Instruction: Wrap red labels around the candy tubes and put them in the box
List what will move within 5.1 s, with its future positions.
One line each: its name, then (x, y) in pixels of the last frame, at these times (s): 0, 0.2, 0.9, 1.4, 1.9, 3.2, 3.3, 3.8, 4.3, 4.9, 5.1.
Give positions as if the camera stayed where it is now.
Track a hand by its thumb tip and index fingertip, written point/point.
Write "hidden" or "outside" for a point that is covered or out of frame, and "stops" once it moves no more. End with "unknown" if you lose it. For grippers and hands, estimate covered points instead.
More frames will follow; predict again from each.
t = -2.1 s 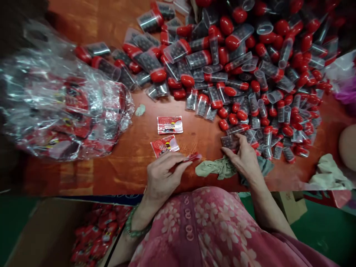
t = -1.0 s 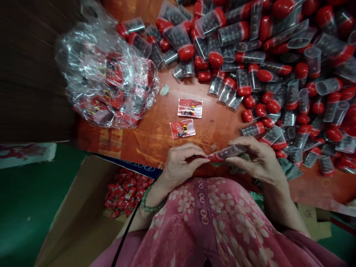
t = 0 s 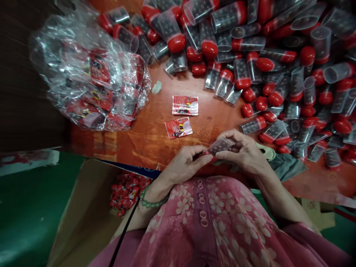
clear candy tube with red cap: (219, 148) (224, 147) (231, 159) (236, 160) (229, 160) (216, 154) (215, 156) (209, 163) (95, 203) hidden hidden
red label sleeve: (204, 154) (212, 158) (220, 166) (226, 171) (221, 172) (212, 160) (213, 161) (209, 166) (95, 203) hidden hidden
red label sleeve: hidden hidden hidden hidden hidden hidden hidden hidden (178, 128) (182, 121) (185, 125)
left hand: (214, 156)/(212, 162) (219, 153)/(219, 162) (232, 171)/(226, 168) (239, 168)/(235, 164) (235, 161)/(237, 158) (220, 148)/(221, 158) (219, 147)/(222, 157) (215, 150)/(222, 155) (113, 201)/(107, 204) (182, 135)/(192, 126) (186, 135)/(194, 133)
right hand: (215, 155)/(217, 144) (221, 153)/(222, 139) (236, 161)/(231, 145) (242, 159)/(236, 145) (231, 158)/(228, 146) (213, 161)/(213, 139) (214, 157)/(211, 142) (213, 155)/(205, 152) (192, 140)/(183, 132) (191, 133)/(188, 133) (197, 132)/(198, 133)

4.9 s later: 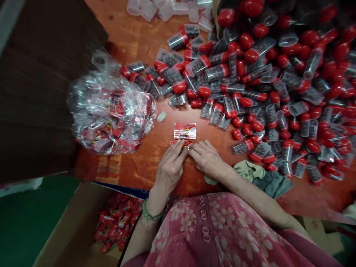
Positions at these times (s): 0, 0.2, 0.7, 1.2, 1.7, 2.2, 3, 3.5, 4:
clear candy tube with red cap: (243, 147) (243, 147) (242, 148) (235, 149) (226, 149) (214, 161) (205, 165) (209, 168) (204, 164)
red label sleeve: (182, 144) (185, 148) (187, 147) (190, 149) (190, 152) (190, 165) (188, 168) (197, 174) (190, 168)
left hand: (182, 157)/(191, 148) (186, 157)/(193, 154) (189, 157)/(193, 152) (194, 156)/(194, 155) (190, 157)/(191, 159) (196, 165)/(192, 166) (199, 171)/(199, 164) (207, 174)/(209, 170) (199, 169)/(198, 173)
right hand: (190, 155)/(187, 154) (196, 154)/(196, 154) (244, 152)/(237, 144) (245, 149)/(238, 149) (230, 153)/(231, 145) (218, 163)/(214, 156) (207, 169)/(202, 163) (208, 171)/(205, 169) (206, 166)/(202, 161)

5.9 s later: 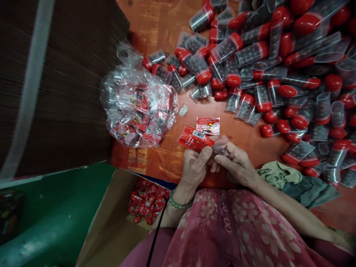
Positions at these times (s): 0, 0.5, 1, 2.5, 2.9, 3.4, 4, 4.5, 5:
clear candy tube with red cap: (216, 149) (213, 150) (208, 147) hidden hidden hidden hidden hidden hidden
clear candy tube with red cap: (269, 131) (269, 131) (269, 131) (269, 131) (269, 131) (269, 131) (260, 137) (250, 146) (221, 149)
red label sleeve: hidden hidden hidden (209, 147) (209, 147) (209, 147) (205, 142) (201, 143) (206, 150)
light green cloth rag: (277, 175) (277, 175) (277, 175) (259, 177) (272, 178) (282, 182) (232, 182) stops
right hand: (215, 157)/(211, 151) (211, 158)/(214, 156) (208, 158)/(211, 155) (276, 183)/(264, 171) (270, 178)/(269, 180) (277, 159)/(265, 149) (261, 142)/(252, 132) (247, 141)/(240, 132) (221, 154)/(215, 140)

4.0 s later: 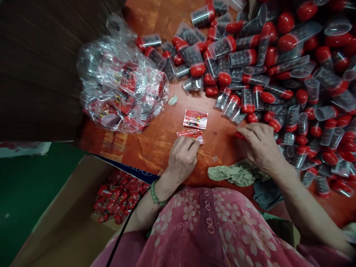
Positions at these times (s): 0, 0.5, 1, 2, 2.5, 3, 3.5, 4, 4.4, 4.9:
clear candy tube with red cap: (241, 136) (231, 142) (205, 143) (206, 158) (215, 161) (203, 164) (202, 158) (206, 145) (203, 135) (201, 139)
red label sleeve: (191, 136) (186, 136) (190, 142) (190, 157) (193, 160) (196, 164) (184, 158) (187, 138) (187, 128) (182, 126)
left hand: (198, 145)/(201, 144) (194, 146)/(198, 141) (195, 149)/(197, 150) (198, 162)/(199, 157) (199, 165)/(200, 160) (199, 167)/(201, 165) (191, 166)/(194, 148) (197, 149)/(200, 144) (198, 135)/(200, 139) (195, 135)/(194, 133)
right hand: (242, 140)/(235, 130) (230, 136)/(225, 129) (205, 148)/(201, 134) (212, 163)/(200, 155) (219, 164)/(211, 159) (214, 172)/(203, 166) (206, 163)/(195, 157) (203, 148)/(199, 142) (202, 140)/(200, 132) (200, 146)/(198, 131)

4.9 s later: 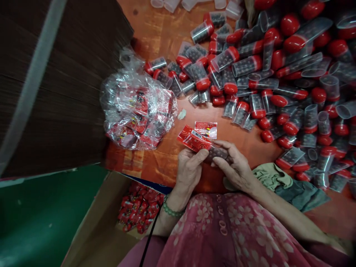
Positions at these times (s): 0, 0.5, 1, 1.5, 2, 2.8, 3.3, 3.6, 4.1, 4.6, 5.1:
clear candy tube with red cap: (215, 152) (212, 150) (208, 150) (208, 150) (203, 154) (161, 185) hidden hidden hidden hidden hidden
red label sleeve: (194, 140) (192, 141) (192, 143) (191, 139) (192, 149) (159, 185) hidden hidden hidden hidden hidden
clear candy tube with red cap: (241, 113) (241, 113) (241, 113) (241, 113) (241, 113) (241, 113) (241, 113) (241, 113) (241, 113) (243, 107) (231, 158)
red label sleeve: hidden hidden hidden hidden hidden (199, 155) (199, 155) (199, 150) (201, 148) (203, 151) (205, 163)
left hand: (209, 150)/(207, 146) (206, 146)/(213, 145) (205, 151)/(208, 144) (199, 144)/(205, 140) (192, 149)/(204, 141) (162, 184)/(169, 175) (156, 193)/(141, 184) (204, 165)/(209, 154) (208, 157)/(210, 156) (205, 154)/(207, 154) (210, 164)/(207, 164)
right hand: (214, 159)/(211, 143) (212, 156)/(212, 138) (210, 158)/(210, 135) (205, 160)/(209, 144) (204, 162)/(210, 153) (201, 186)/(204, 170) (214, 159)/(206, 156) (213, 158)/(206, 158) (233, 133)/(237, 118) (239, 120)/(238, 106) (241, 164)/(231, 150)

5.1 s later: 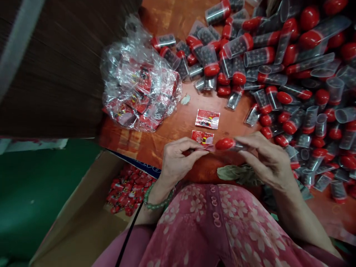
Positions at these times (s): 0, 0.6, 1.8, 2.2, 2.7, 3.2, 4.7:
clear candy tube with red cap: (231, 145) (220, 154) (217, 158) (218, 164) (207, 162) (204, 154) (201, 142)
red label sleeve: (205, 148) (205, 155) (207, 166) (209, 171) (184, 155) (182, 141) (179, 131)
right hand: (240, 152)/(234, 137) (231, 163)/(219, 155) (222, 164)/(210, 157) (216, 167)/(207, 161) (207, 167)/(201, 152) (202, 162)/(198, 145) (198, 149)/(198, 143)

